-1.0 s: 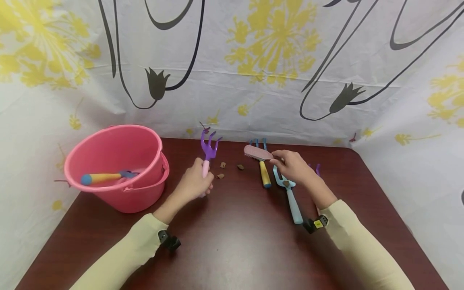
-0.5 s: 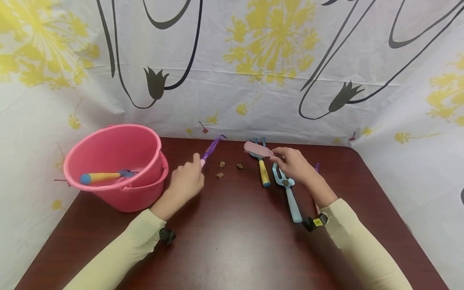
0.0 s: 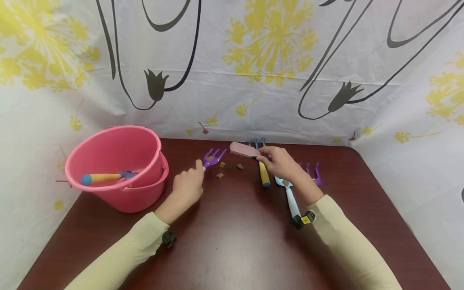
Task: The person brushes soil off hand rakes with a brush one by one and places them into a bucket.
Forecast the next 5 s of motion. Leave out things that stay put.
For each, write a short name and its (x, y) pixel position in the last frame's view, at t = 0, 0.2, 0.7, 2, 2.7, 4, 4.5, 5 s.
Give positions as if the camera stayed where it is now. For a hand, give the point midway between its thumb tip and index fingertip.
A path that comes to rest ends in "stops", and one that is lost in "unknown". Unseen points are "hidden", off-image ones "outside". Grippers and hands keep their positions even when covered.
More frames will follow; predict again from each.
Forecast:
pink brush: (253, 152) (246, 152) (231, 158) (224, 166) (230, 163) (244, 154) (250, 155) (257, 160)
left hand: (205, 173) (204, 176) (204, 180) (203, 183) (204, 182) (204, 182) (204, 181) (200, 178)
right hand: (262, 155) (254, 156) (240, 161) (232, 168) (238, 165) (251, 157) (257, 157) (265, 164)

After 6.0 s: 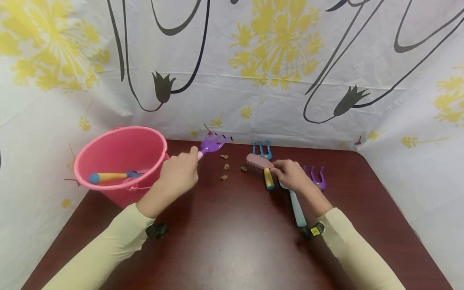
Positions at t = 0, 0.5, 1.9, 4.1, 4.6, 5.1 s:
purple hand rake with pink handle: (202, 153) (197, 147) (133, 121) hidden (128, 171) (128, 171)
pink brush: (268, 164) (266, 164) (274, 163) (281, 168) (282, 168) (289, 163)
left hand: (199, 163) (195, 159) (131, 137) unknown
right hand: (276, 167) (275, 167) (282, 167) (291, 172) (291, 173) (297, 169)

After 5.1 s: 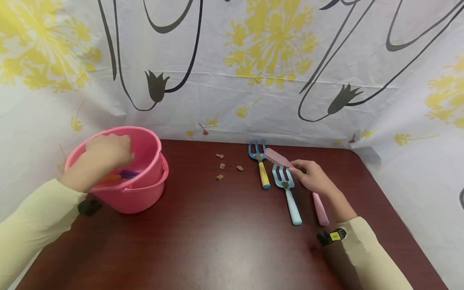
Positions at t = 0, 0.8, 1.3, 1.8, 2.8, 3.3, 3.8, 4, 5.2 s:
pink brush: (284, 162) (291, 159) (294, 160) (304, 162) (313, 162) (311, 161) (309, 162) (307, 162) (282, 151)
blue hand rake with yellow handle: (261, 164) (261, 164) (261, 164) (261, 164) (260, 162) (259, 161) (256, 162) (254, 162) (235, 170)
right hand: (292, 168) (299, 167) (303, 168) (312, 170) (320, 170) (318, 170) (317, 170) (315, 170) (290, 156)

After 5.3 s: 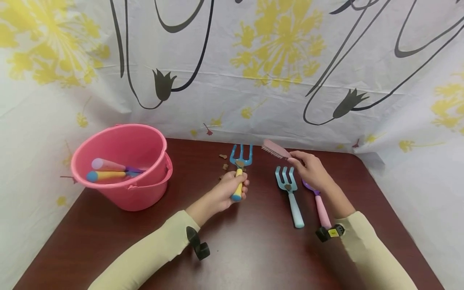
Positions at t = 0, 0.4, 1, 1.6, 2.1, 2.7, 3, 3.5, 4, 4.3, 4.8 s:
pink brush: (283, 154) (264, 156) (255, 167) (255, 166) (255, 163) (257, 158) (259, 158) (260, 160) (267, 156) (273, 158) (274, 159)
blue hand rake with yellow handle: (239, 172) (238, 175) (237, 178) (236, 178) (236, 179) (235, 179) (234, 178) (234, 178) (231, 177) (223, 172) (212, 160)
left hand: (251, 175) (249, 179) (248, 181) (247, 183) (247, 184) (246, 185) (245, 184) (245, 183) (242, 182) (233, 178) (217, 166)
right hand: (292, 158) (274, 158) (265, 168) (265, 166) (264, 165) (266, 160) (268, 161) (269, 163) (276, 161) (281, 162) (282, 163)

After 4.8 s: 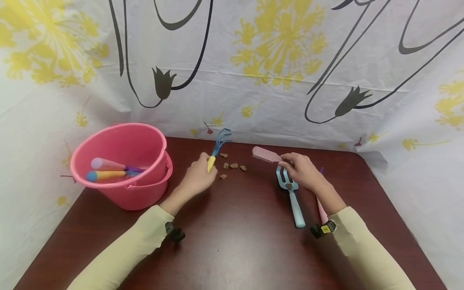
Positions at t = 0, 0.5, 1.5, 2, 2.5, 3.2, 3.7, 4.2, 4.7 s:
pink brush: (275, 158) (274, 154) (237, 159) (231, 161) (233, 162) (238, 158) (241, 158) (250, 152) (254, 153)
blue hand rake with yellow handle: (212, 159) (209, 165) stops
left hand: (217, 165) (210, 174) (210, 177) (211, 176) (210, 179) stops
right hand: (283, 162) (282, 159) (245, 163) (239, 164) (240, 164) (245, 163) (248, 161) (257, 156) (261, 157)

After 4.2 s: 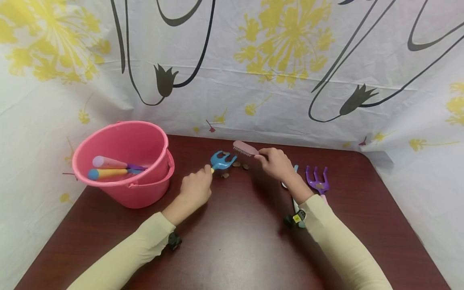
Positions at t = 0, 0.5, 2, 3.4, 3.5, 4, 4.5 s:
pink brush: (253, 151) (257, 152) (276, 165) (285, 165) (286, 165) stops
blue hand rake with yellow handle: (213, 169) (211, 168) (203, 147) (178, 130) (175, 129) (151, 127) (121, 127)
left hand: (211, 182) (210, 180) (203, 156) (177, 142) (176, 140) (150, 140) (121, 140)
right hand: (260, 155) (264, 156) (284, 170) (295, 169) (296, 169) (299, 169) (300, 169)

